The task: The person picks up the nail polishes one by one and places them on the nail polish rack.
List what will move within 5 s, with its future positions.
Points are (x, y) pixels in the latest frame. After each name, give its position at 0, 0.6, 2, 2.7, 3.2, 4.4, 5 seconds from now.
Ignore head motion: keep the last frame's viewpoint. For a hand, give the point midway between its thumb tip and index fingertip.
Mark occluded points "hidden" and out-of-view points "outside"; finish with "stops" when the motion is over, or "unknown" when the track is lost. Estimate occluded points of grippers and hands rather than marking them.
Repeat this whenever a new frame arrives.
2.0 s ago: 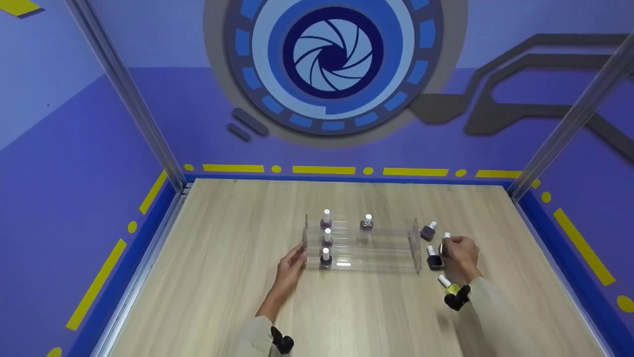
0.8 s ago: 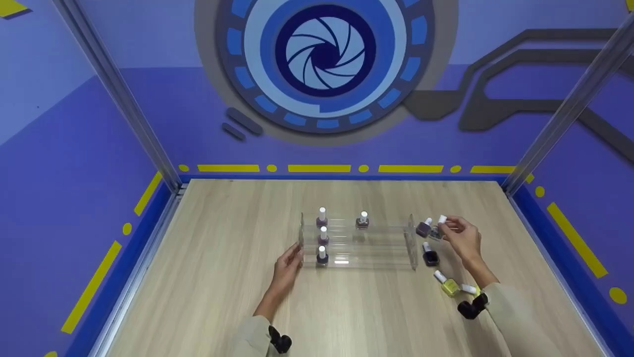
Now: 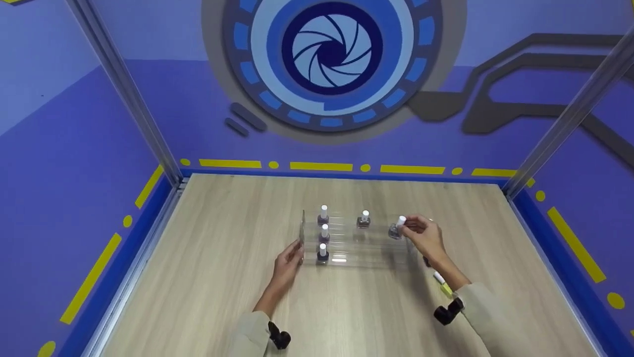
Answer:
gray nail polish bottle: (397, 229) (372, 233) (364, 238) stops
black nail polish bottle: (427, 261) (427, 261) (427, 261) (430, 256) (435, 243) (382, 246) (368, 254)
right hand: (404, 227) (378, 235) (433, 237) (431, 250) (440, 237) (388, 244) (373, 252)

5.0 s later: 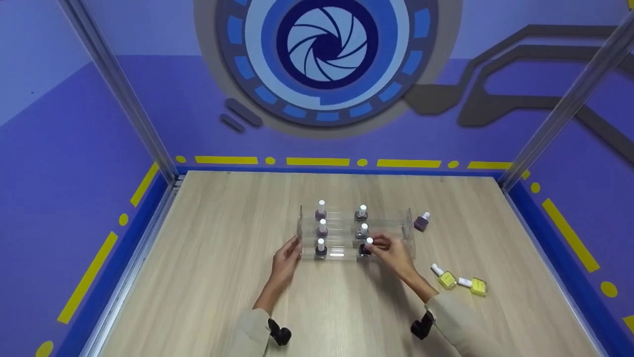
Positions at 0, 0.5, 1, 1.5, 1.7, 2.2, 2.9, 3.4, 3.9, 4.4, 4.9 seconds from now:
yellow nail polish bottle: (444, 278) (444, 278) (444, 278) (444, 278) (444, 278) (441, 277) (435, 257) (426, 232) (409, 215) (400, 212) (396, 215)
right hand: (371, 246) (368, 248) (366, 250) (413, 246) (430, 253) (437, 274) (439, 250) (431, 228) (415, 212) (407, 211) (401, 214)

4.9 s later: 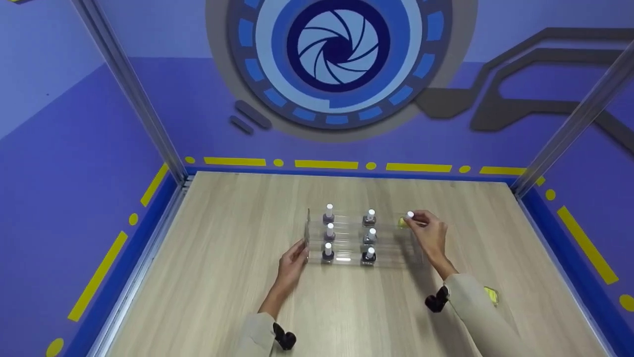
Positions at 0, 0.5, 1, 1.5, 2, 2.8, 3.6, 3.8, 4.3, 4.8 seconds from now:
purple nail polish bottle: (431, 228) (431, 228) (431, 228) (431, 231) (431, 240) (442, 238) (435, 232) (426, 233) (411, 236) (408, 238)
right hand: (410, 219) (432, 211) (445, 225) (433, 230) (436, 237) (451, 235) (441, 228) (432, 230) (418, 236) (413, 238)

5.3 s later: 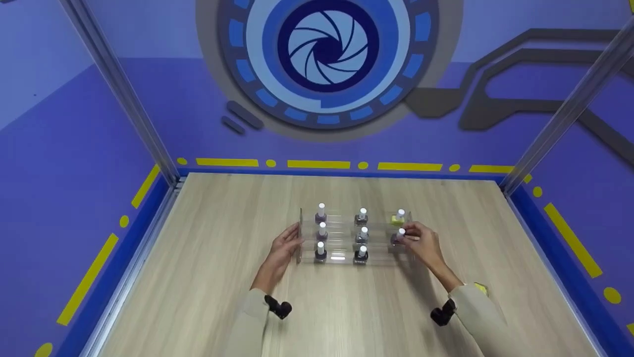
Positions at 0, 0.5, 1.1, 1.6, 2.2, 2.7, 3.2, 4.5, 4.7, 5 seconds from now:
yellow nail polish bottle: (479, 290) (479, 290) (479, 290) (474, 291) (466, 279) (453, 268) (436, 253) (400, 251) stops
right hand: (403, 237) (431, 238) (454, 285) (461, 291) (461, 271) (452, 261) (436, 247) (403, 253) stops

